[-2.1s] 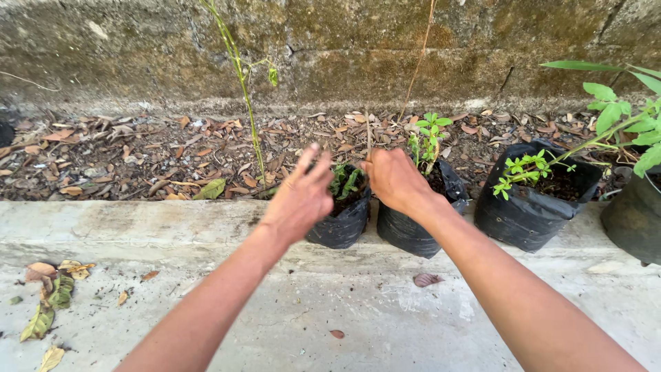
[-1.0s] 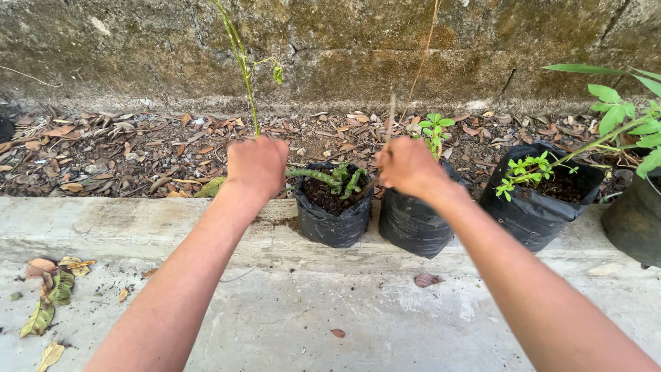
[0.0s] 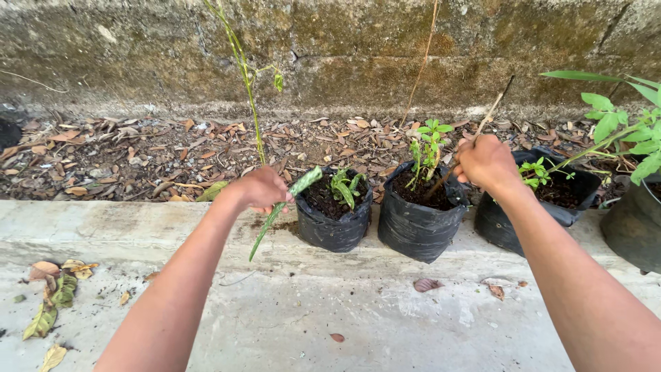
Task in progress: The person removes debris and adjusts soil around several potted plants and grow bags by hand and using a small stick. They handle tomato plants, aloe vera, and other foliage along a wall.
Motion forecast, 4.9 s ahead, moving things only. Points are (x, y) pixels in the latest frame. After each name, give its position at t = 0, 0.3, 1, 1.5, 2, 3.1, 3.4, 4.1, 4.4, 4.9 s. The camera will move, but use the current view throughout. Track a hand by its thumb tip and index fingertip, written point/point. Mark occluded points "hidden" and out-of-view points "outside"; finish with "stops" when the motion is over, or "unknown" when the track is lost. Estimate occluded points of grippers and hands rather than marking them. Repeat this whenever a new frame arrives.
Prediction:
thin wooden stick: (469, 142) (456, 160) (442, 187) stops
long aloe vera leaf: (281, 205) (298, 185) (342, 175) (351, 157) (378, 142) (394, 134) (389, 137) (418, 118) (402, 92) (373, 105)
left hand: (289, 200)/(286, 194) (307, 175)/(313, 180) (357, 172)/(357, 168) (366, 144)/(374, 138) (382, 157)/(385, 124) (405, 151)/(397, 161) (398, 148)/(389, 143) (360, 169)/(353, 175) (372, 145)/(366, 151) (370, 93)/(376, 106)
right hand: (462, 140)/(461, 163) (448, 153)/(452, 179) (418, 161)/(432, 165) (423, 152)/(395, 104) (413, 105)/(405, 126) (421, 125)/(424, 87) (402, 136)/(393, 122) (464, 79)/(454, 74) (461, 94)/(460, 88) (400, 146)/(400, 130)

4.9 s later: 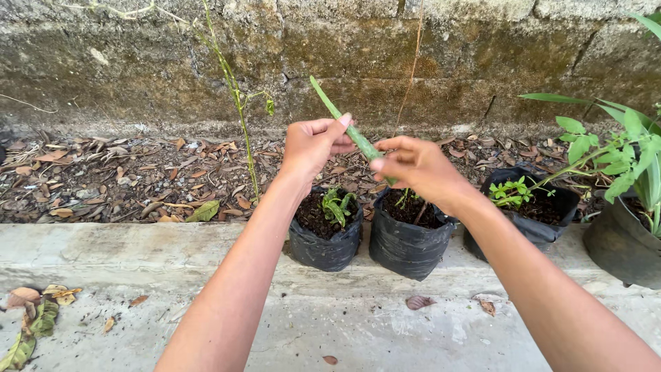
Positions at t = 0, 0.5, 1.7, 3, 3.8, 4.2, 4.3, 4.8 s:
long aloe vera leaf: (349, 128) (345, 136) (601, 254) (534, 240) (561, 268) stops
left hand: (346, 117)/(352, 128) (342, 122)/(350, 135) (475, 205)/(479, 199) (491, 251)/(487, 238) (420, 165)/(416, 160) (370, 178)/(362, 167) (357, 184)/(350, 174) (304, 216)/(297, 213)
right hand: (376, 167)/(377, 151) (367, 176)/(371, 158) (622, 288)/(626, 284) (537, 247)/(550, 245) (565, 229)/(583, 243) (420, 224)/(407, 194) (407, 212)/(401, 186) (412, 198)/(421, 203)

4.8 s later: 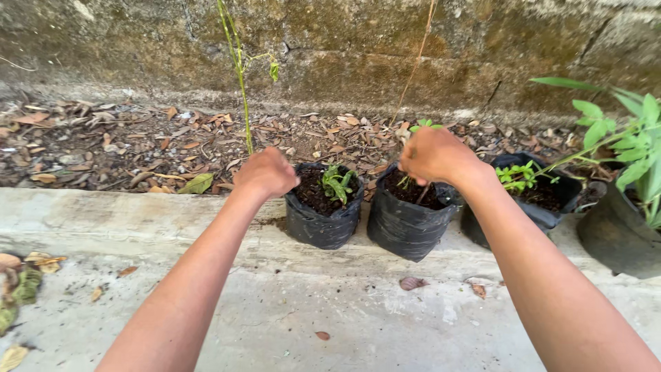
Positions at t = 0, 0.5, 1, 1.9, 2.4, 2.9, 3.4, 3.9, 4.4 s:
thin wooden stick: (424, 191) (416, 187) (412, 183) hidden hidden hidden (307, 183) hidden hidden
left hand: (295, 183)/(288, 180) (273, 190)/(251, 168) (277, 191)/(261, 192) (276, 173)/(263, 184) (278, 179)/(262, 185) (280, 187)/(270, 192) (275, 187)/(271, 192) (277, 185)/(277, 185) (279, 178)/(282, 181)
right hand: (405, 169)/(414, 175) (424, 185)/(411, 176) (424, 184)/(418, 173) (327, 182)/(326, 180) (337, 179)/(333, 177) (326, 179)/(316, 179) (328, 177)/(316, 175) (332, 170)/(321, 171) (339, 176)/(328, 178)

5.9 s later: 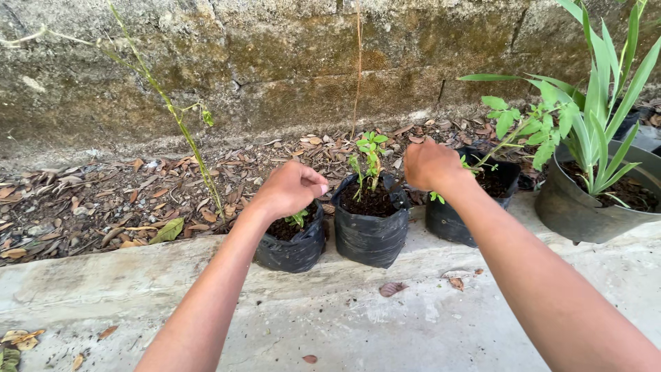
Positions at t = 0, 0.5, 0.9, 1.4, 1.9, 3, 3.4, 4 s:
left hand: (323, 189)/(326, 187) (332, 191)/(333, 190) (329, 193)/(329, 195) (326, 193)/(328, 194) (327, 193)/(329, 193) (332, 196)/(335, 196) (340, 199)/(346, 199) (319, 181)/(317, 181)
right hand: (414, 166)/(421, 163) (405, 174)/(411, 171) (388, 188)/(383, 190) (377, 173)/(383, 175) (419, 158)/(426, 160) (413, 161)/(418, 164) (419, 170)/(422, 166) (422, 164)/(429, 156)

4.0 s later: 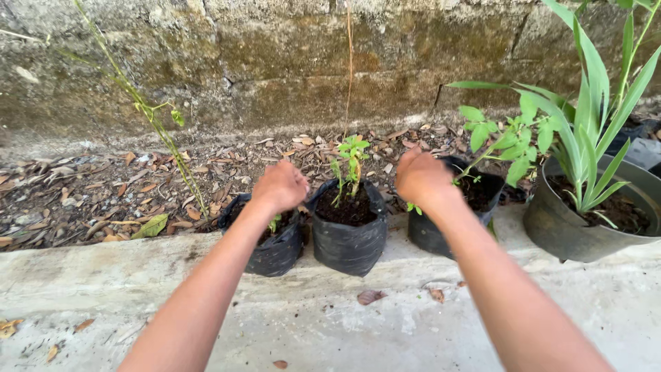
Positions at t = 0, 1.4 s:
left hand: (303, 185)/(301, 184) (336, 181)/(340, 182)
right hand: (410, 169)/(419, 160) (375, 188)/(382, 184)

